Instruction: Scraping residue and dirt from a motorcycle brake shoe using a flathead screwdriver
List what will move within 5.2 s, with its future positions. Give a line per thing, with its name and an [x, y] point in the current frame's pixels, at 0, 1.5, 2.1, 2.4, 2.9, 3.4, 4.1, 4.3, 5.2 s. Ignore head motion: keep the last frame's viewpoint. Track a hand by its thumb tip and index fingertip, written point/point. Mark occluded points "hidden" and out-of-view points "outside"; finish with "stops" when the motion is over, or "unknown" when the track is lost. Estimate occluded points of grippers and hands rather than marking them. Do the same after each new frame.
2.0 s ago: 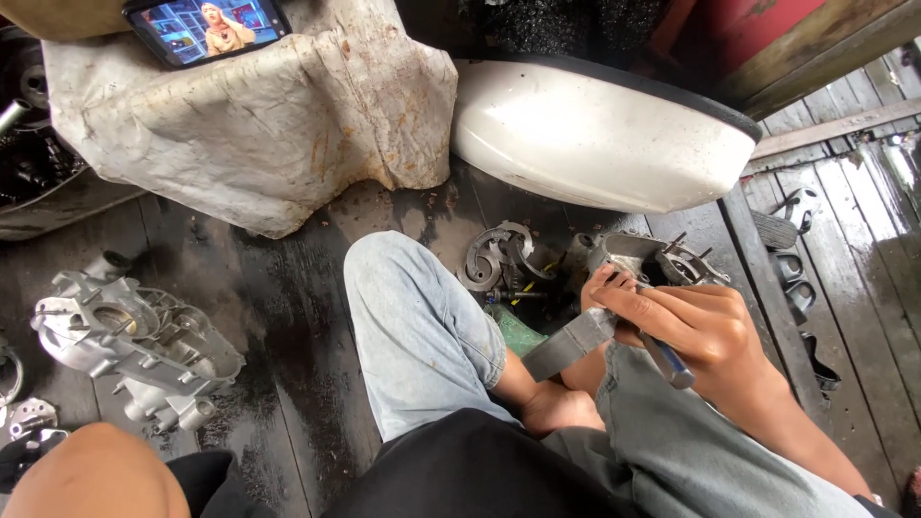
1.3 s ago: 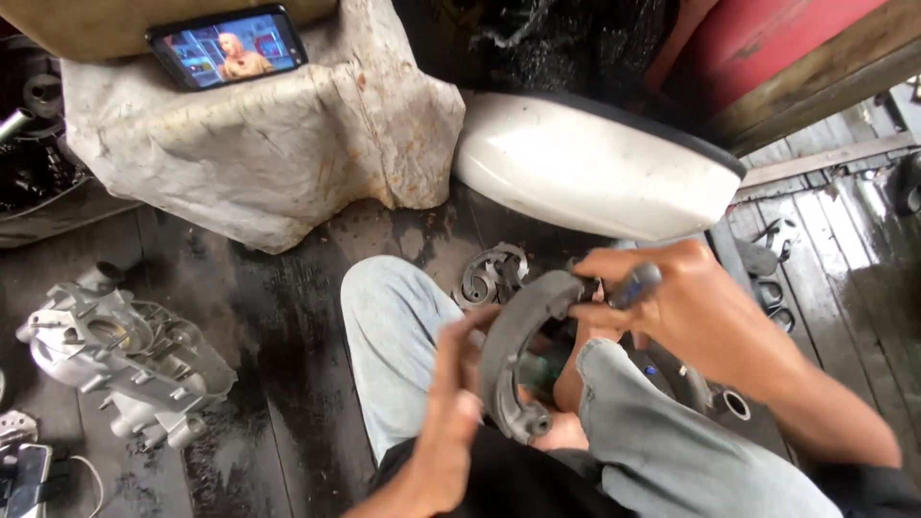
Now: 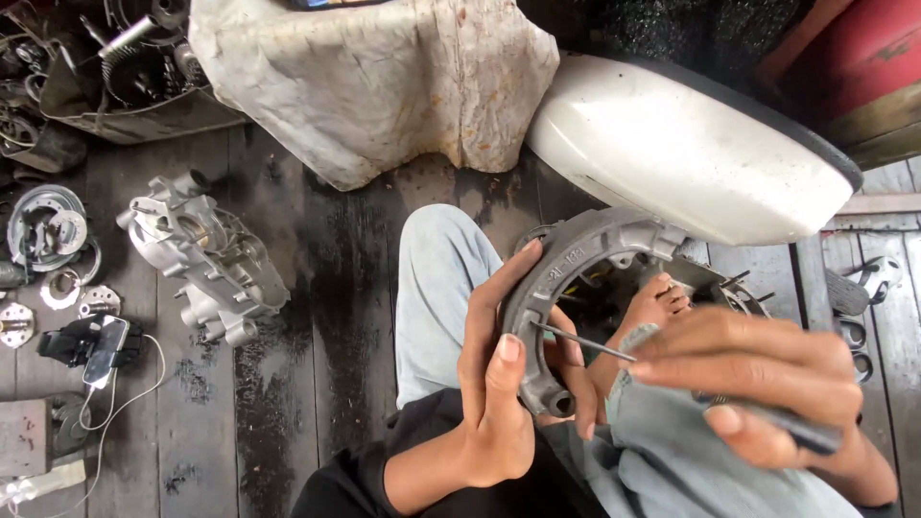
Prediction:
curved grey brake shoe: [561, 259] [641, 236] [629, 248] [610, 250] [645, 269] [647, 281] [632, 260] [632, 263] [637, 272]
flathead screwdriver with dark blue handle: [691, 383] [700, 385] [708, 379] [670, 418] [703, 388] [693, 408] [679, 370] [659, 389] [677, 392]
left hand: [509, 335]/[530, 250] [593, 271]/[622, 223] [579, 281]/[615, 231] [549, 269]/[593, 232] [578, 272]/[629, 243] [592, 286]/[636, 257] [579, 263]/[621, 238] [579, 270]/[622, 243] [586, 274]/[625, 252]
right hand: [713, 412]/[638, 365] [695, 416]/[651, 379] [712, 425]/[652, 359] [695, 441]/[617, 394] [717, 402]/[660, 366] [712, 422]/[649, 388] [670, 399]/[646, 358] [659, 416]/[625, 375] [679, 419]/[639, 377]

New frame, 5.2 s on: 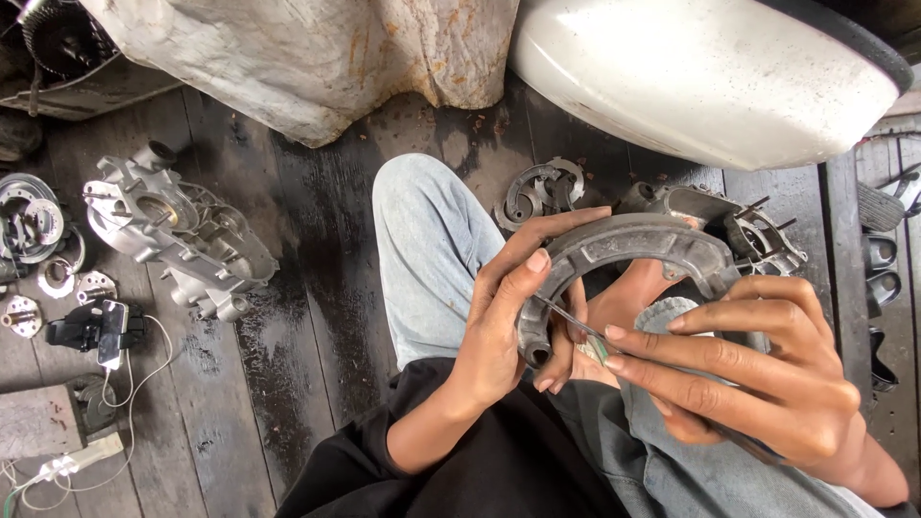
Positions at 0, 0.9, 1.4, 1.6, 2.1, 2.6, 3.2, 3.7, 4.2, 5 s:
curved grey brake shoe: [612, 240] [602, 216] [605, 235] [610, 232] [611, 231] [602, 257] [597, 259] [596, 240] [599, 229] [600, 223]
flathead screwdriver with dark blue handle: [659, 380] [650, 376] [655, 386] [670, 357] [647, 393] [663, 401] [638, 409] [668, 368] [645, 391] [646, 375]
left hand: [547, 250]/[600, 213] [533, 249]/[584, 197] [524, 250]/[592, 209] [523, 246]/[598, 208] [521, 246]/[596, 208] [544, 251]/[608, 230] [547, 250]/[609, 231] [531, 243]/[597, 217] [519, 237]/[590, 204] [515, 238]/[590, 202]
right hand: [658, 413]/[617, 361] [630, 388]/[602, 357] [646, 395]/[611, 363] [680, 388]/[629, 338] [649, 408]/[596, 365] [651, 431]/[615, 363] [648, 462]/[607, 387] [666, 378]/[619, 341] [644, 409]/[602, 369] [645, 396]/[604, 352]

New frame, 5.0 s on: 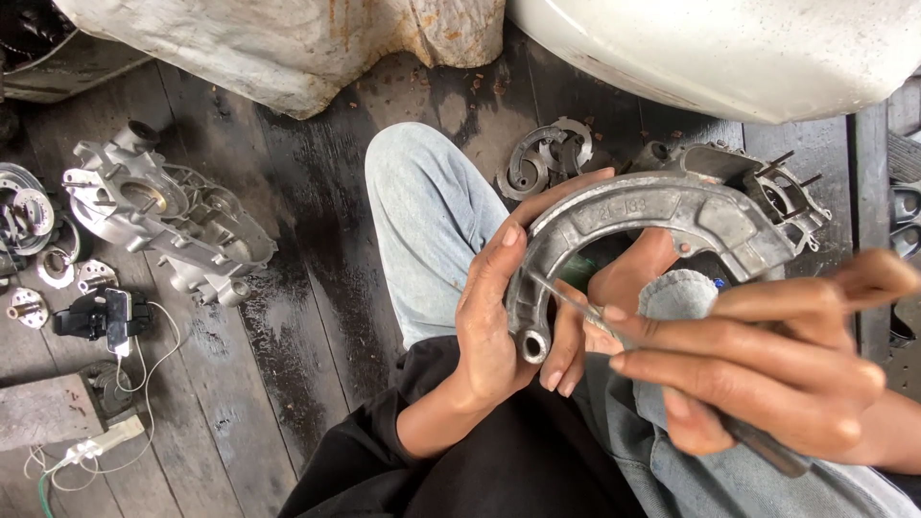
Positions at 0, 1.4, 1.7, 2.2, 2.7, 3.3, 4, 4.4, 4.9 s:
curved grey brake shoe: [616, 204] [613, 214] [618, 213] [619, 214] [621, 217] [627, 219] [614, 218] [656, 243] [647, 236]
flathead screwdriver with dark blue handle: [669, 374] [667, 379] [665, 385] [662, 381] [667, 384] [676, 364] [661, 379] [695, 356] [692, 392]
left hand: [518, 227]/[603, 179] [511, 229]/[597, 180] [500, 226]/[603, 182] [510, 227]/[607, 186] [512, 228]/[607, 189] [515, 232]/[608, 186] [511, 232]/[599, 187] [541, 246]/[642, 208] [527, 249]/[623, 203]
right hand: [669, 399]/[621, 347] [673, 416]/[622, 350] [670, 416]/[620, 355] [668, 420]/[622, 363] [676, 424]/[620, 364] [686, 410]/[632, 352] [668, 414]/[612, 366] [712, 390]/[654, 349] [695, 416]/[639, 372]

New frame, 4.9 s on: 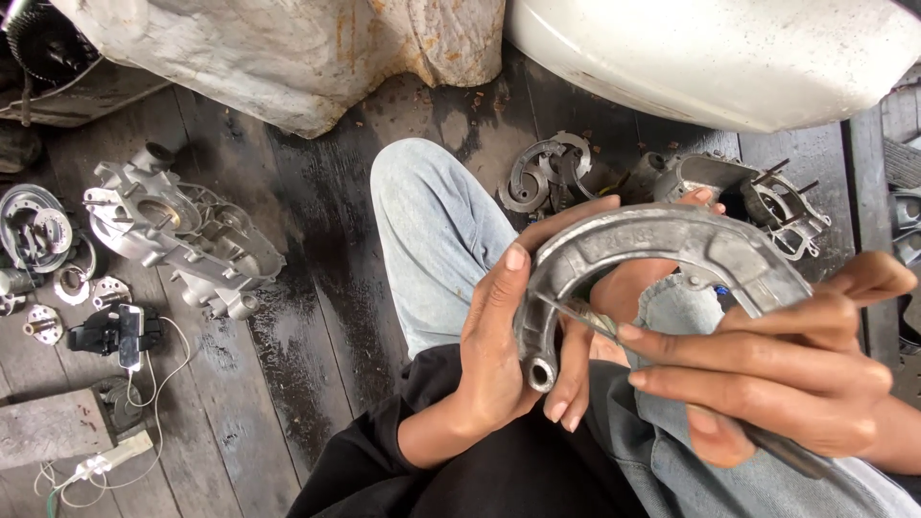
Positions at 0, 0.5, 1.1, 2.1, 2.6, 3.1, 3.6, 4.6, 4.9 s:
curved grey brake shoe: [633, 235] [623, 229] [617, 221] [681, 297] [801, 443] [638, 220] [611, 220] [611, 208] [594, 199]
flathead screwdriver with dark blue handle: [682, 383] [670, 382] [666, 379] [892, 412] [867, 410] [822, 407] [724, 399] [727, 363] [708, 376]
left hand: [521, 248]/[612, 205] [513, 249]/[602, 199] [511, 242]/[596, 195] [561, 394]/[636, 286] [723, 439]/[765, 401] [551, 290]/[602, 207] [539, 286]/[583, 211] [545, 298]/[571, 217] [535, 301]/[557, 223]
right hand: [685, 405]/[632, 366] [678, 399]/[623, 362] [679, 402]/[623, 366] [860, 410]/[860, 404] unknown

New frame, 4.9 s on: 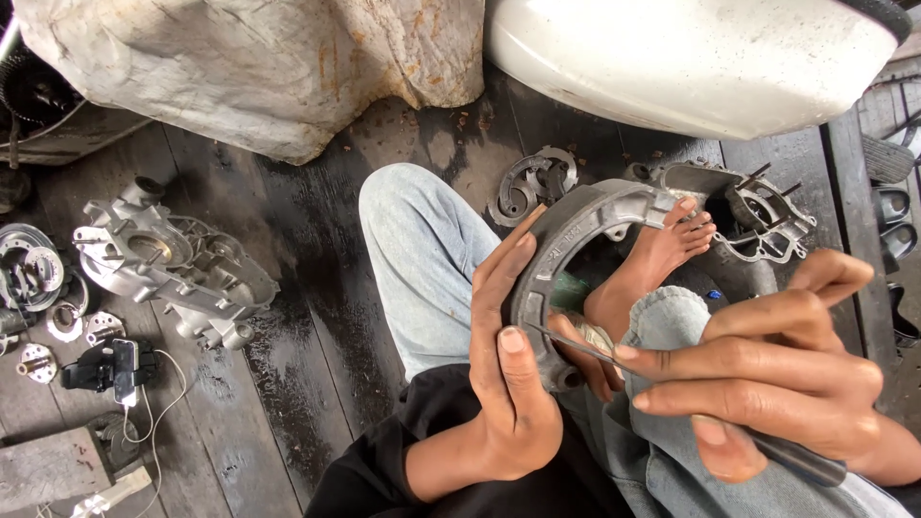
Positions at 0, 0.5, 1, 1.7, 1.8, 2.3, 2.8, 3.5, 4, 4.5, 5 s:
curved grey brake shoe: [561, 230] [573, 238] [572, 248] [608, 240] [609, 245] [606, 245] [503, 234] [521, 245] [526, 254] stops
flathead screwdriver with dark blue handle: [684, 400] [717, 407] [693, 395] [704, 376] [700, 375] [696, 379] [650, 391] [667, 398] [668, 400] [688, 365] [686, 358]
left hand: [509, 334]/[529, 253] [517, 343]/[536, 260] [506, 320]/[541, 249] [553, 288]/[582, 211] [560, 281]/[602, 218] [564, 277]/[597, 235] [468, 286]/[521, 222] [484, 309]/[537, 249] [490, 318]/[524, 257] [503, 348]/[505, 279] [558, 345]/[528, 278]
right hand: [712, 406]/[630, 390] [737, 420]/[648, 379] [715, 403]/[643, 389] [679, 386]/[643, 368] [669, 377]/[641, 367] [667, 379]/[636, 375] [611, 410]/[595, 371] [621, 391]/[661, 383] [634, 399]/[665, 390] [673, 362]/[690, 374] [667, 352]/[676, 364]

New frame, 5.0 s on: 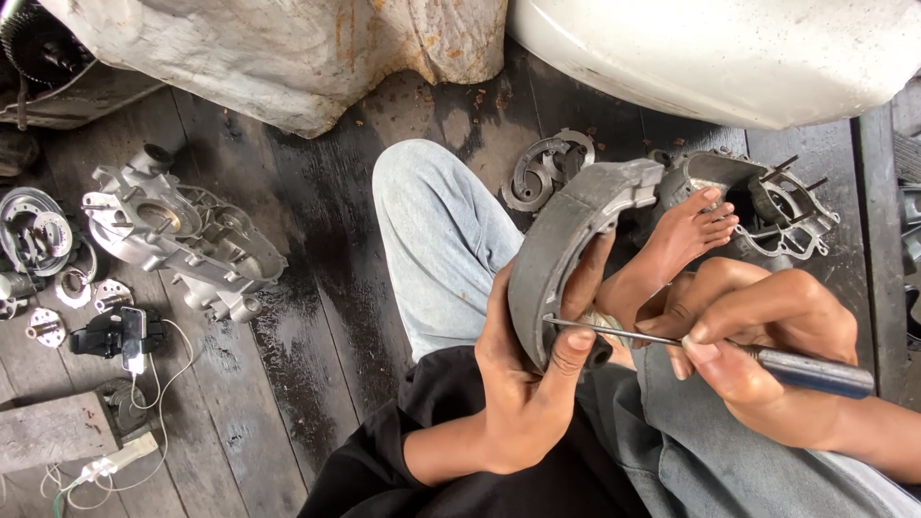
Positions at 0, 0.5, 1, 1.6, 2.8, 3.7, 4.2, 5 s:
curved grey brake shoe: [554, 235] [548, 234] [548, 238] [552, 231] [566, 238] [565, 253] [563, 260] [575, 260]
flathead screwdriver with dark blue handle: [712, 350] [709, 358] [693, 365] [706, 360] [698, 361] [703, 380] stops
left hand: [580, 330]/[549, 260] [578, 314]/[558, 240] [575, 312]/[562, 262] [579, 320]/[555, 266] [580, 310]/[568, 280] [589, 342]/[558, 281] [588, 336]/[561, 281] [586, 325]/[569, 284]
right hand: [693, 343]/[700, 356] [682, 352]/[670, 352] [680, 384]/[663, 363] [696, 382]/[676, 358] [679, 380]/[662, 358] [693, 418]/[671, 379] [690, 411]/[671, 377] [687, 405]/[666, 372]

